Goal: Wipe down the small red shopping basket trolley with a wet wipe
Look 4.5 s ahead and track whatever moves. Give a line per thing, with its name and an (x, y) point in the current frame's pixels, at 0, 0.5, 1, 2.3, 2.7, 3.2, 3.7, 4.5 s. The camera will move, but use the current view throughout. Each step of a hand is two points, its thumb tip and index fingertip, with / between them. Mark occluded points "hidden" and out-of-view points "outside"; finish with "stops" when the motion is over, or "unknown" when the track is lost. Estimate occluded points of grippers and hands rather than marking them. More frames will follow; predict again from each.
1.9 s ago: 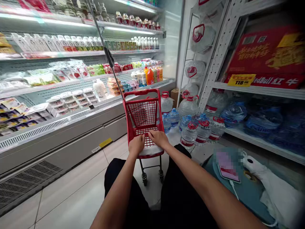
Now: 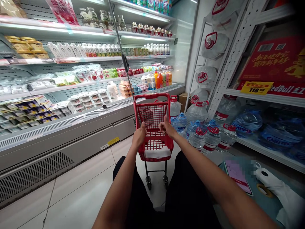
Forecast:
small red shopping trolley: (153, 128) (153, 128) (153, 128) (150, 116) (148, 109) (137, 110) (132, 116) (140, 118)
white wet wipe: (157, 153) (157, 153) (157, 153) (160, 130) (158, 125) (148, 121) (160, 111) (168, 113)
left hand: (143, 124)/(148, 136) (143, 131)/(151, 146) unknown
right hand: (165, 117)/(160, 131) (170, 123)/(164, 139) (165, 126)/(161, 139) (164, 138)/(160, 130) (157, 138)/(153, 137) (151, 130)/(145, 127) (166, 120)/(160, 115) (170, 125)/(164, 118)

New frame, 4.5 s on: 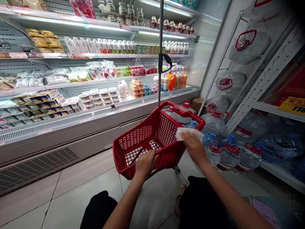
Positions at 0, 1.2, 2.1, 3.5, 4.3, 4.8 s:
small red shopping trolley: (155, 142) (148, 140) (148, 140) (148, 136) (147, 133) (148, 132)
white wet wipe: (188, 134) (190, 125) (175, 134) (154, 151) (158, 156) (173, 145)
left hand: (156, 155)/(155, 152) (143, 150)/(140, 152) (144, 152)/(142, 154) (149, 168)/(144, 161) (145, 161)/(143, 159) (151, 160)/(150, 157)
right hand: (185, 143)/(180, 134) (185, 135)/(181, 126) (175, 141)/(167, 135) (154, 159)/(147, 153) (156, 166)/(150, 156) (169, 151)/(165, 143)

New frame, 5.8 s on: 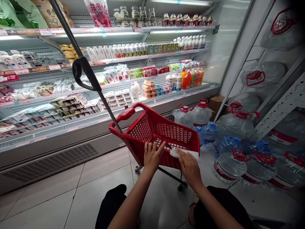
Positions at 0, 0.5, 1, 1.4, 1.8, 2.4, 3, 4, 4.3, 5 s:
small red shopping trolley: (157, 138) (163, 141) (164, 141) (165, 141) (165, 141) (164, 139) (157, 139) (150, 138) (149, 138) (153, 137)
white wet wipe: (183, 153) (203, 148) (167, 149) (191, 147) (169, 148) (152, 147) (157, 151) (138, 146) (149, 164) (149, 167)
left hand: (162, 151)/(165, 142) (147, 149)/(152, 142) (152, 149)/(157, 137) (153, 149)/(159, 138) (156, 154)/(162, 141) (159, 155)/(163, 144) (160, 158)/(163, 149) (142, 147)/(143, 143) (152, 167)/(154, 161) (149, 173)/(149, 161)
right hand: (180, 160)/(176, 150) (197, 153)/(194, 144) (162, 156)/(156, 147) (186, 152)/(182, 143) (161, 155)/(157, 144) (182, 150)/(179, 142) (174, 160)/(171, 147) (159, 177)/(156, 159) (162, 166)/(159, 153) (165, 166)/(165, 153)

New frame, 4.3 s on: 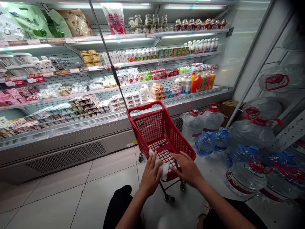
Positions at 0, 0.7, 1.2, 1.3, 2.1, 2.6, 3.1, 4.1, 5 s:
small red shopping trolley: (159, 139) (163, 139) (167, 140) (168, 140) (178, 144) (182, 147) (184, 144) (184, 142) (184, 141)
white wet wipe: (159, 165) (159, 168) (148, 164) (154, 171) (144, 166) (146, 158) (179, 152) (178, 154) (197, 146)
left hand: (161, 169)/(163, 163) (158, 174)/(159, 162) (153, 169)/(154, 160) (158, 175)/(160, 165) (145, 174)/(146, 162) (155, 166)/(155, 154) (170, 160)/(166, 144) (162, 157)/(161, 147) (169, 158)/(167, 147)
right hand: (172, 168)/(169, 155) (175, 168)/(175, 155) (172, 171)/(166, 158) (175, 163)/(170, 150) (167, 171)/(165, 154) (178, 162)/(179, 146) (179, 163)/(169, 152) (182, 162)/(174, 152) (198, 157)/(193, 145)

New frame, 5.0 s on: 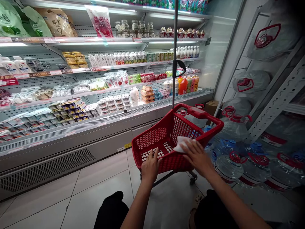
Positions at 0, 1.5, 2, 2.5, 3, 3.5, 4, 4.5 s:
small red shopping trolley: (173, 141) (170, 142) (170, 142) (170, 142) (164, 139) (161, 141) (158, 139) (159, 139)
white wet wipe: (184, 145) (188, 138) (179, 151) (199, 134) (171, 146) (173, 141) (168, 161) (185, 158)
left hand: (159, 159)/(157, 148) (160, 162)/(159, 150) (161, 161)/(160, 149) (160, 161)/(158, 148) (161, 165)/(160, 149) (153, 177)/(151, 157) (157, 168)/(153, 152) (165, 171)/(165, 158)
right hand: (185, 155)/(181, 144) (194, 143)/(188, 132) (178, 157)/(169, 148) (199, 142)/(193, 133) (168, 153)/(161, 146) (172, 148)/(167, 141) (167, 170)/(161, 160) (181, 165)/(176, 155)

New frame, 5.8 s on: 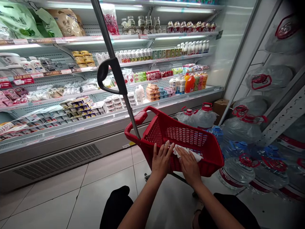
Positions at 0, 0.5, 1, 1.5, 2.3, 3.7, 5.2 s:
small red shopping trolley: (175, 142) (177, 141) (175, 141) (173, 140) (165, 137) (150, 150) (175, 146)
white wet wipe: (188, 153) (177, 148) (180, 148) (207, 153) (188, 158) (156, 182) (216, 138)
left hand: (166, 156)/(173, 143) (161, 153)/(164, 138) (154, 154)/(160, 138) (156, 150)/(160, 133) (160, 148)/(159, 134) (138, 146)/(140, 135) (153, 167)/(149, 152)
right hand: (181, 159)/(177, 147) (171, 153)/(167, 142) (176, 153)/(171, 144) (200, 155)/(196, 148) (186, 163)/(182, 154) (161, 190)/(150, 183) (216, 149)/(209, 138)

